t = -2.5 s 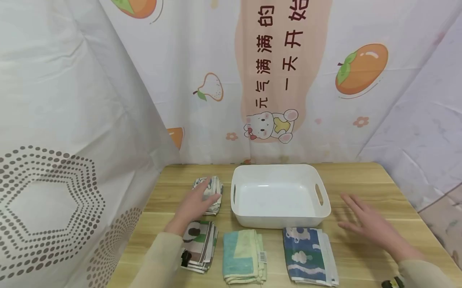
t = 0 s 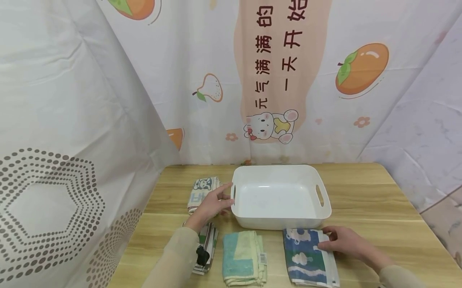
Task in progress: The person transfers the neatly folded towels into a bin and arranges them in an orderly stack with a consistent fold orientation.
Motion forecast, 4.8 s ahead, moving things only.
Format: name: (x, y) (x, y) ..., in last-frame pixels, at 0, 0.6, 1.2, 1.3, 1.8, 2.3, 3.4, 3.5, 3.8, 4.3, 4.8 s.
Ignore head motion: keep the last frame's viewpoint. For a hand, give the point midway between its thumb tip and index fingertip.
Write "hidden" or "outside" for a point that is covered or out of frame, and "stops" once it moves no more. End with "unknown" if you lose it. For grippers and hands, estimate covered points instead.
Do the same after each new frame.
blue and green patterned towel: (309, 257) (309, 257) (309, 257) (309, 258) (311, 259) (312, 255) (305, 231) (303, 228) (300, 222) (295, 214) (291, 206)
left hand: (232, 193) (232, 193) (232, 193) (232, 193) (232, 194) (232, 194) (232, 194) (232, 193) (235, 190) (253, 188) (269, 199)
right hand: (320, 241) (319, 247) (319, 244) (320, 243) (322, 244) (326, 243) (321, 221) (321, 218) (317, 211) (312, 203) (309, 195)

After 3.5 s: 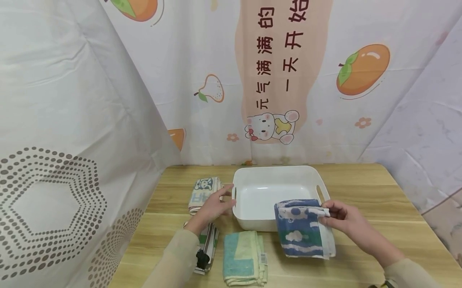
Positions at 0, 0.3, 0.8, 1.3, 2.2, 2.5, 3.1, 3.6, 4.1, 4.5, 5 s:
blue and green patterned towel: (304, 228) (300, 223) (296, 214) (292, 206) (285, 200) (280, 194) (277, 187) (277, 182) (277, 188) (277, 189) (276, 194)
left hand: (233, 193) (236, 190) (253, 188) (270, 199) (273, 197) (268, 192) (267, 183) (271, 178) (270, 183) (269, 185) (268, 191)
right hand: (321, 218) (317, 211) (313, 204) (309, 195) (303, 182) (303, 181) (290, 182) (285, 177) (283, 183) (282, 184) (282, 191)

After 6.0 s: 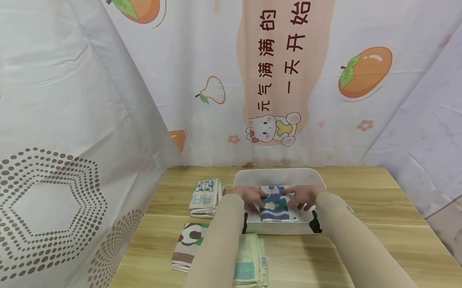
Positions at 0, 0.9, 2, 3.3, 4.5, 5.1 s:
left hand: (266, 203) (264, 202) (263, 194) (235, 216) (225, 247) (231, 249)
right hand: (285, 201) (290, 202) (295, 200) (294, 205) (291, 242) (286, 255)

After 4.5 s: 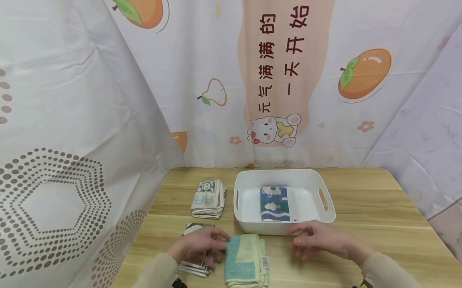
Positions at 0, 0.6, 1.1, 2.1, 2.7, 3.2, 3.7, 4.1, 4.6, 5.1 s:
teal and yellow towel: (246, 261) (248, 261) (254, 261) (261, 262) (264, 264) (266, 264) (267, 263) (268, 263) (270, 259) (272, 248)
left hand: (226, 246) (232, 248) (237, 249) (247, 248) (251, 251) (253, 249) (253, 247) (254, 247) (256, 247) (259, 237)
right hand: (291, 241) (287, 255) (282, 256) (279, 258) (281, 254) (280, 256) (279, 253) (278, 251) (280, 248) (282, 233)

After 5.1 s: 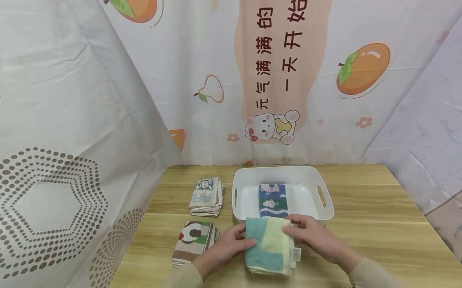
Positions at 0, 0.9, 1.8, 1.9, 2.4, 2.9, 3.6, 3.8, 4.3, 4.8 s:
teal and yellow towel: (270, 246) (269, 206) (274, 187) (275, 186) (275, 188) (274, 196) (276, 203) (275, 206) (277, 202) (277, 202)
white plastic bin: (282, 199) (282, 199) (282, 199) (282, 199) (282, 199) (282, 199) (282, 227) (283, 232) stops
left hand: (257, 235) (256, 197) (261, 180) (263, 179) (265, 184) (266, 194) (267, 199) (267, 201) (269, 197) (269, 197)
right hand: (280, 230) (288, 196) (288, 182) (284, 181) (280, 185) (280, 197) (282, 204) (281, 207) (281, 201) (282, 198)

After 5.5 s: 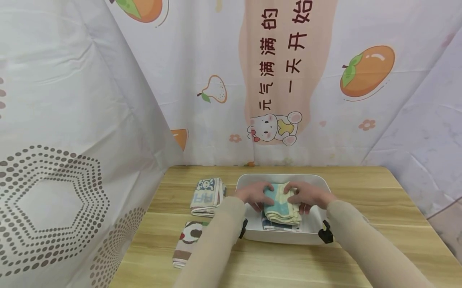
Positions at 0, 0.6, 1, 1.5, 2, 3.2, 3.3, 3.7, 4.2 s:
left hand: (273, 199) (272, 202) (272, 204) (272, 204) (272, 205) (266, 204) (265, 202) (256, 196) (242, 191)
right hand: (285, 200) (286, 203) (289, 202) (288, 202) (289, 203) (296, 200) (297, 199) (304, 192) (315, 186)

